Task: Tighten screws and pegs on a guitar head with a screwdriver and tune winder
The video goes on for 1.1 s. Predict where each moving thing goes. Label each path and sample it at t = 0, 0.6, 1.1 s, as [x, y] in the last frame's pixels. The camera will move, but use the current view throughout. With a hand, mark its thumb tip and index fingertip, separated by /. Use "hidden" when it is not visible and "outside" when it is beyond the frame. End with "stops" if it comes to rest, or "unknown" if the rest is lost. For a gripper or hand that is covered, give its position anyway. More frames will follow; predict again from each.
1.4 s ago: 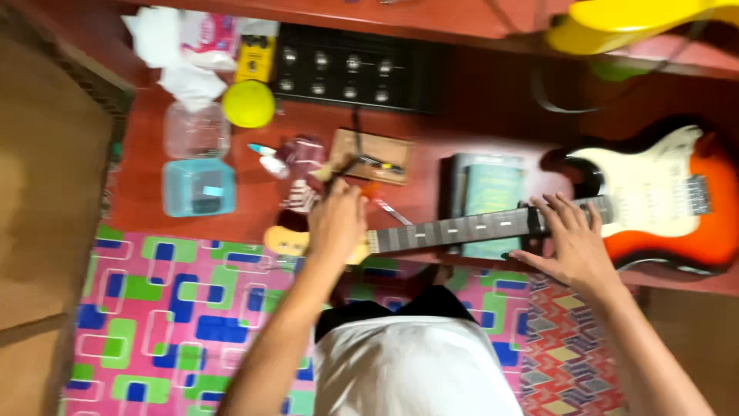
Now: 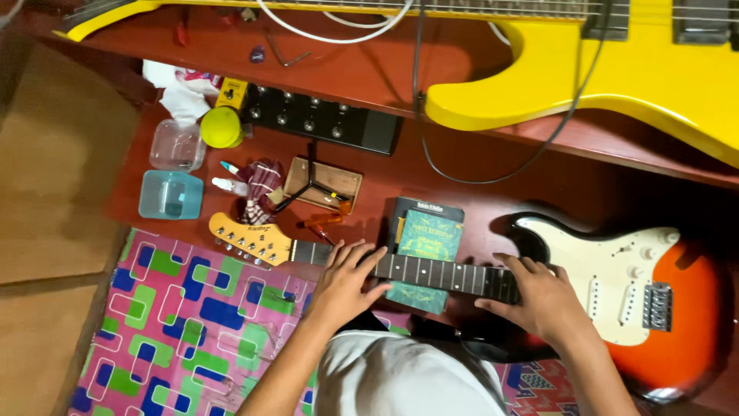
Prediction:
sunburst electric guitar: [520, 287] [401, 262] [332, 239]
black Y-shaped socket wrench: [312, 184] [313, 189] [282, 200]
left hand: [390, 286]/[385, 248] [207, 219]/[219, 213] [185, 210]/[196, 209]
right hand: [479, 303]/[498, 255] [283, 222]/[297, 221] [266, 178]/[270, 182]

